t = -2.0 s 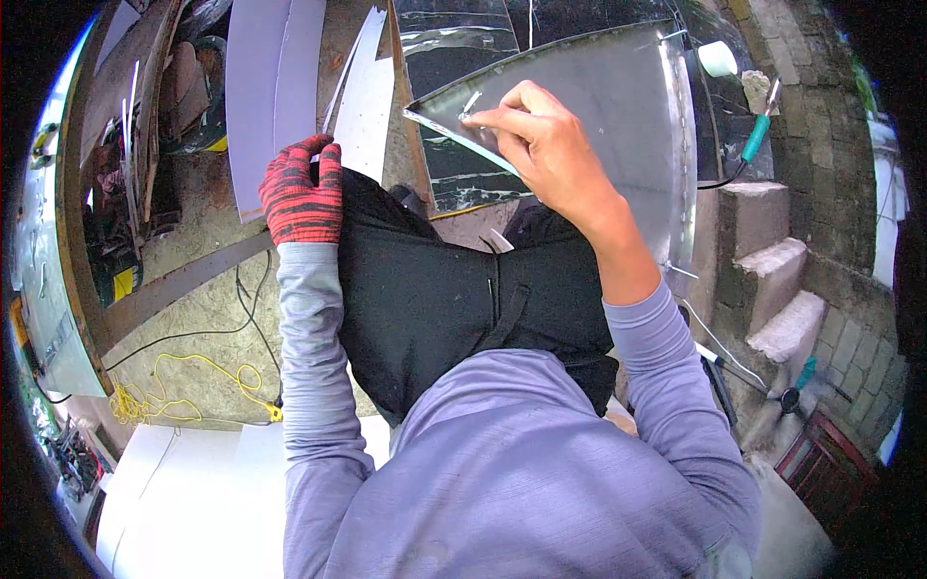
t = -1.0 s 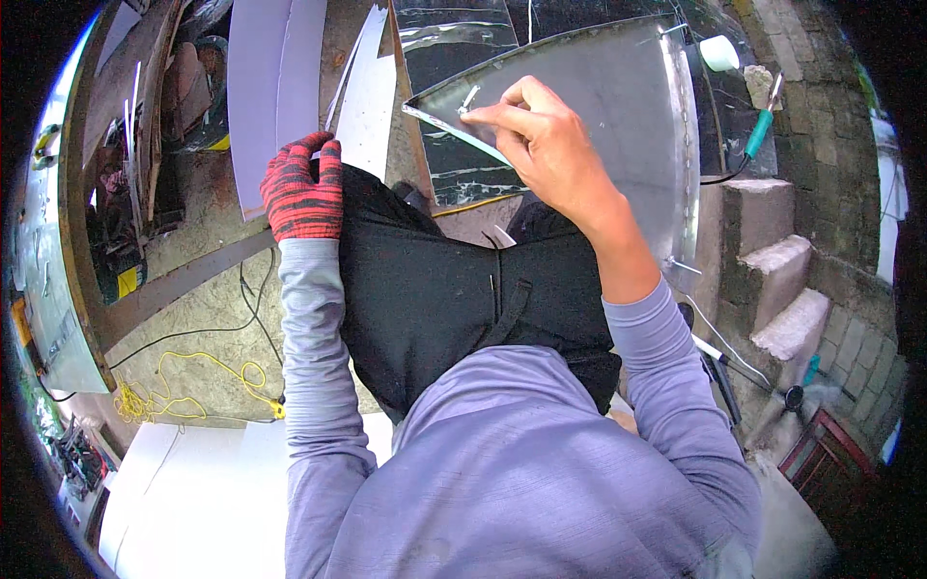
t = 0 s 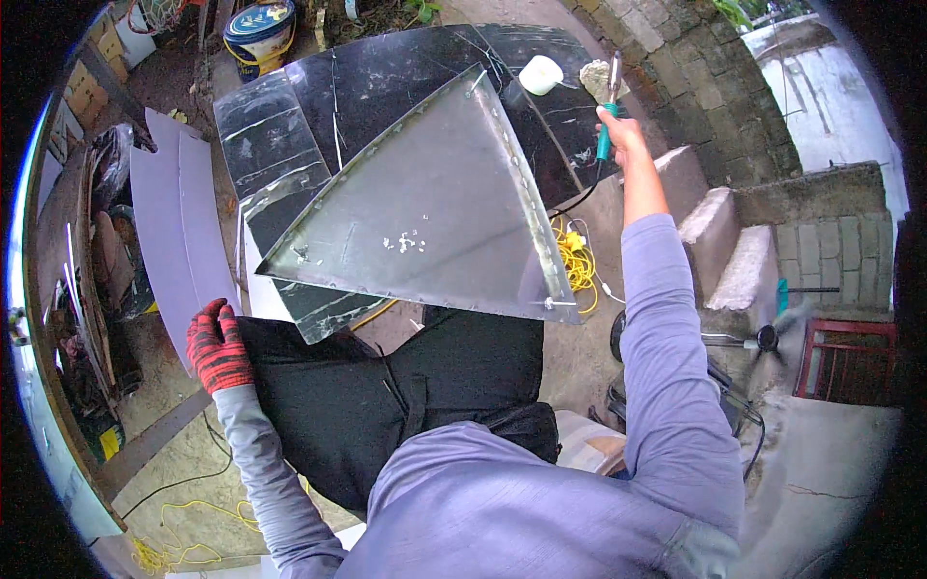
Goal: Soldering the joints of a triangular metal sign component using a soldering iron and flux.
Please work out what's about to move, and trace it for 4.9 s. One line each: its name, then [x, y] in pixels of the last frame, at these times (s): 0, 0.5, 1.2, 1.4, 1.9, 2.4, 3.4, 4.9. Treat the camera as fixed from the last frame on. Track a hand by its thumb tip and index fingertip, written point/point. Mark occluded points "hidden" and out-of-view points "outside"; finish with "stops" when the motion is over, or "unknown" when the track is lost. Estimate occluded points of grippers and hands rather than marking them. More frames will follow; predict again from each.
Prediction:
soldering iron with teal handle: [610, 106] [662, 129] [429, 285] [430, 282] [429, 279] [431, 276] [431, 273] [424, 277]
left hand: [223, 312]/[219, 304] [242, 300]/[228, 285] [283, 273]/[278, 244] [284, 272]/[279, 245] [284, 273]/[279, 245] [282, 267]/[278, 246] [284, 258]/[283, 245] [282, 258]/[282, 243]
right hand: [596, 108]/[600, 119] [680, 173]/[678, 150] [514, 313]/[503, 275] [513, 312]/[505, 277] [511, 307]/[503, 270] [508, 305]/[508, 275] [511, 300]/[504, 265] [504, 304]/[497, 269]

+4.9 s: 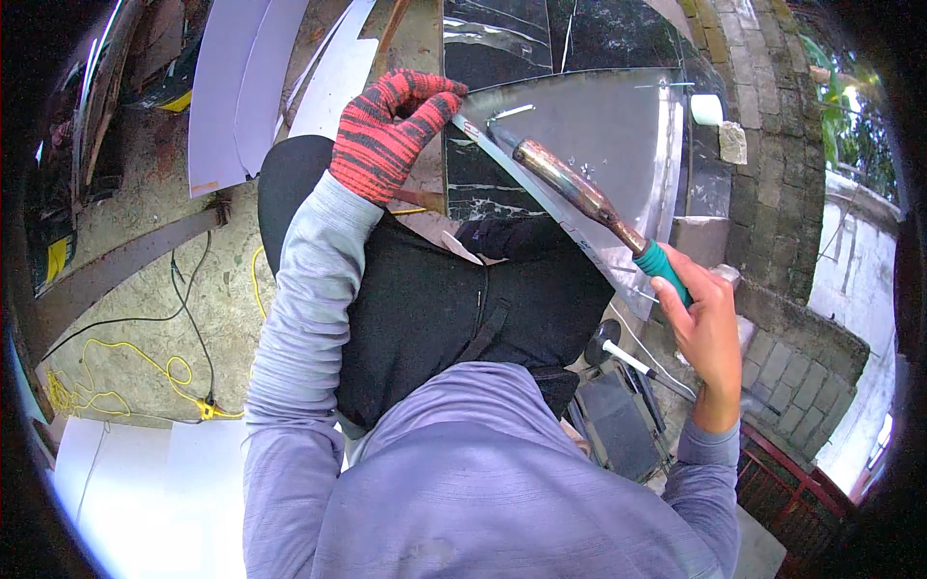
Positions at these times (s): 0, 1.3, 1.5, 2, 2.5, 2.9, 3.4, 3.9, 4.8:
triangular metal sign tray: [598, 164] [597, 164] [596, 164] [595, 164] [591, 161] [596, 160] [587, 157] stops
soldering iron with teal handle: [610, 221] [615, 220] [614, 218] [614, 215] [650, 228] [655, 240] [655, 243] [671, 248] [661, 242]
left hand: [448, 106]/[454, 91] [447, 106]/[452, 92] [445, 107]/[451, 91] [445, 106]/[449, 92] [434, 98]/[436, 81] [486, 113]/[488, 86] [482, 103]/[487, 86] [477, 97]/[477, 81] [469, 95]/[471, 81]
right hand: [656, 283]/[659, 250] [664, 278]/[666, 246] [664, 276]/[665, 244] [664, 273]/[666, 239] [676, 297]/[682, 264] [672, 301]/[694, 273] [669, 303]/[679, 285] [679, 306]/[658, 301] [667, 301]/[642, 296]

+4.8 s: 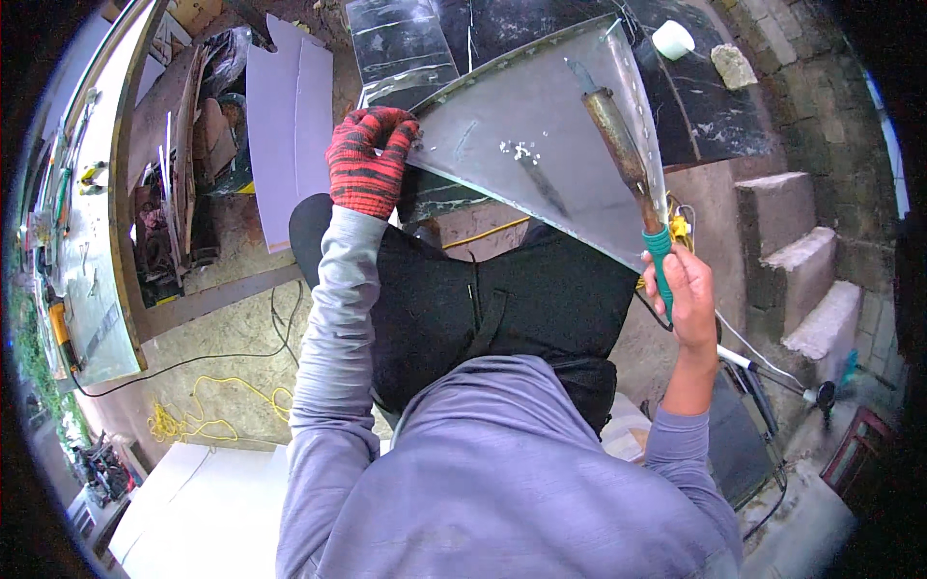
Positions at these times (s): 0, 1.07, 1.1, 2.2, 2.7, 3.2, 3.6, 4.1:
soldering iron with teal handle: [642, 193] [594, 174] [590, 171] [551, 127] [547, 128] [547, 123] [546, 128] [577, 184]
left hand: [405, 132]/[403, 121] [432, 222]/[430, 205] [423, 220]/[420, 204] [327, 205]/[317, 193] [328, 204]/[319, 192] [328, 205]/[319, 193] [328, 204]/[319, 192] [345, 193]/[330, 171]
right hand: [668, 256]/[646, 260] [669, 216]/[667, 181] [666, 208]/[663, 172] [631, 136]/[616, 103] [629, 135]/[611, 103] [628, 128]/[610, 97] [629, 134]/[611, 100] [629, 251]/[624, 218]

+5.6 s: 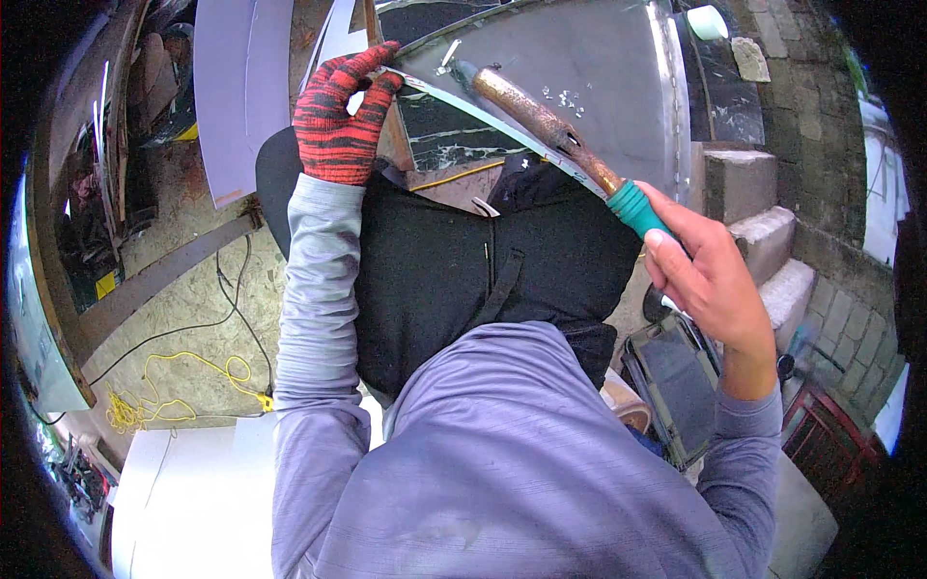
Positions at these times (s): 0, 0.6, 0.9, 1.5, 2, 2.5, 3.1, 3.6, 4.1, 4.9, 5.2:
soldering iron with teal handle: [579, 155] [581, 153] [579, 154] [582, 155] [579, 155] [576, 160] [586, 152] [580, 153] [586, 146] [673, 160] [704, 177]
left hand: [397, 82]/[394, 47] [397, 82]/[392, 49] [396, 83]/[390, 49] [394, 82]/[390, 52] [396, 83]/[390, 51] [397, 83]/[391, 50] [395, 83]/[389, 51] [395, 83]/[389, 51] [394, 84]/[389, 52] [430, 55]/[430, 28] [426, 45]/[420, 35]
right hand: [650, 237]/[631, 188] [654, 236]/[636, 188] [653, 239]/[634, 192] [652, 236]/[629, 189] [648, 243]/[630, 196] [643, 245]/[625, 198] [653, 235]/[633, 191] [647, 234]/[628, 188] [657, 220]/[643, 176] [702, 248]/[689, 196] [711, 256]/[703, 209]

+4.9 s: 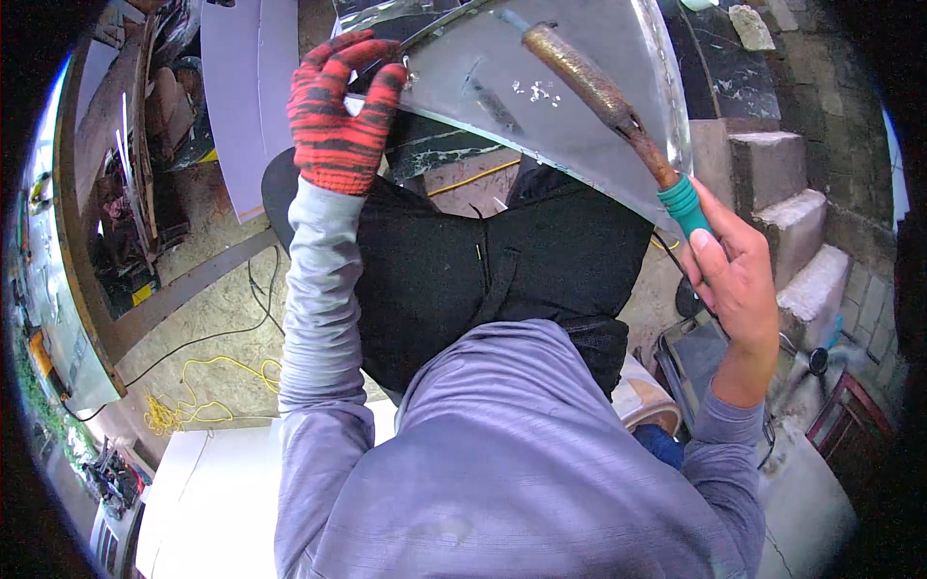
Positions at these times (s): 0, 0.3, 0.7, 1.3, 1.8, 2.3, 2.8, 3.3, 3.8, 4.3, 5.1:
triangular metal sign tray: [558, 87] [551, 87] [544, 87] [553, 80] [553, 80] [553, 80] [549, 77] [516, 103] [460, 143] [432, 151] [440, 112]
soldering iron with teal handle: [637, 138] [670, 149] [695, 154] [797, 138] [759, 66] [750, 55] [758, 66] stops
left hand: [395, 71]/[389, 47] [394, 61]/[388, 52] [386, 64]/[378, 57] [338, 106]/[313, 89] [453, 226]/[449, 218] [544, 192]/[524, 182] [561, 168]/[546, 173] [481, 168]/[453, 158] [351, 186]/[335, 162] [287, 162]/[291, 141] [387, 6]/outside
right hand: [695, 233]/[681, 177] [711, 241]/[701, 190] [720, 238]/[713, 190] [782, 194]/[790, 172] [749, 79]/[764, 76] [727, 64]/[755, 70] [722, 108]/[736, 92] [700, 140]/[703, 111] [666, 118]/[666, 81] [573, 116]/[582, 106] [493, 231]/[515, 234]

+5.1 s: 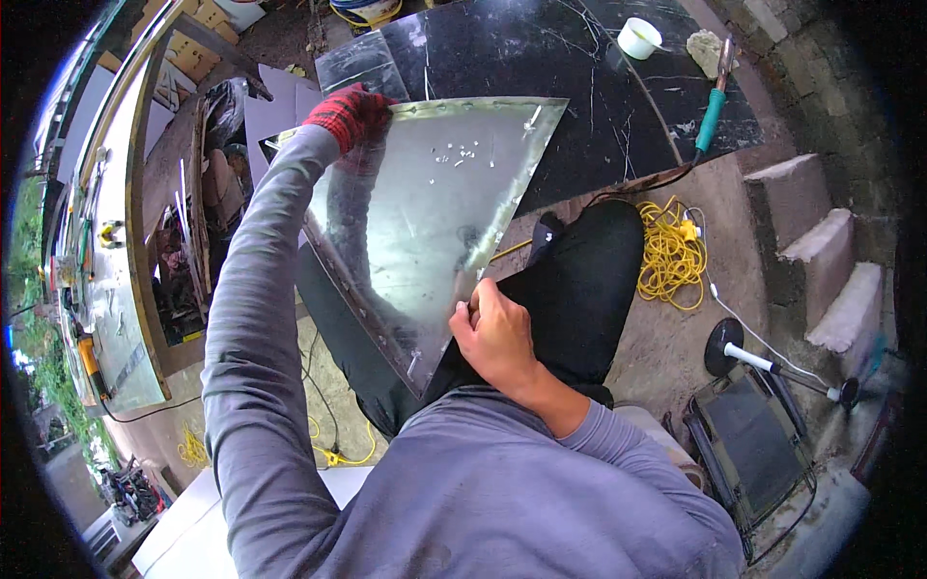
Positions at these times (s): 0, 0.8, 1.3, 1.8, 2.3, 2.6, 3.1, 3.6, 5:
triangular metal sign tray: [417, 210] [443, 198] [451, 191] [447, 184] [435, 198] stops
left hand: [378, 119]/[385, 107] [370, 107]/[371, 75] [431, 217]/[399, 145] [432, 217]/[404, 152] [445, 214]/[412, 153] [409, 202]/[384, 151] [324, 227]/[302, 205] [319, 222]/[312, 204] [318, 224]/[317, 207]
right hand: [459, 305]/[476, 307] [511, 281]/[525, 277] [567, 127]/[571, 118] [563, 127]/[566, 121] [543, 137]/[539, 121] [502, 158]/[486, 146] [492, 151]/[478, 140] [486, 151]/[467, 141] [491, 163]/[487, 155]

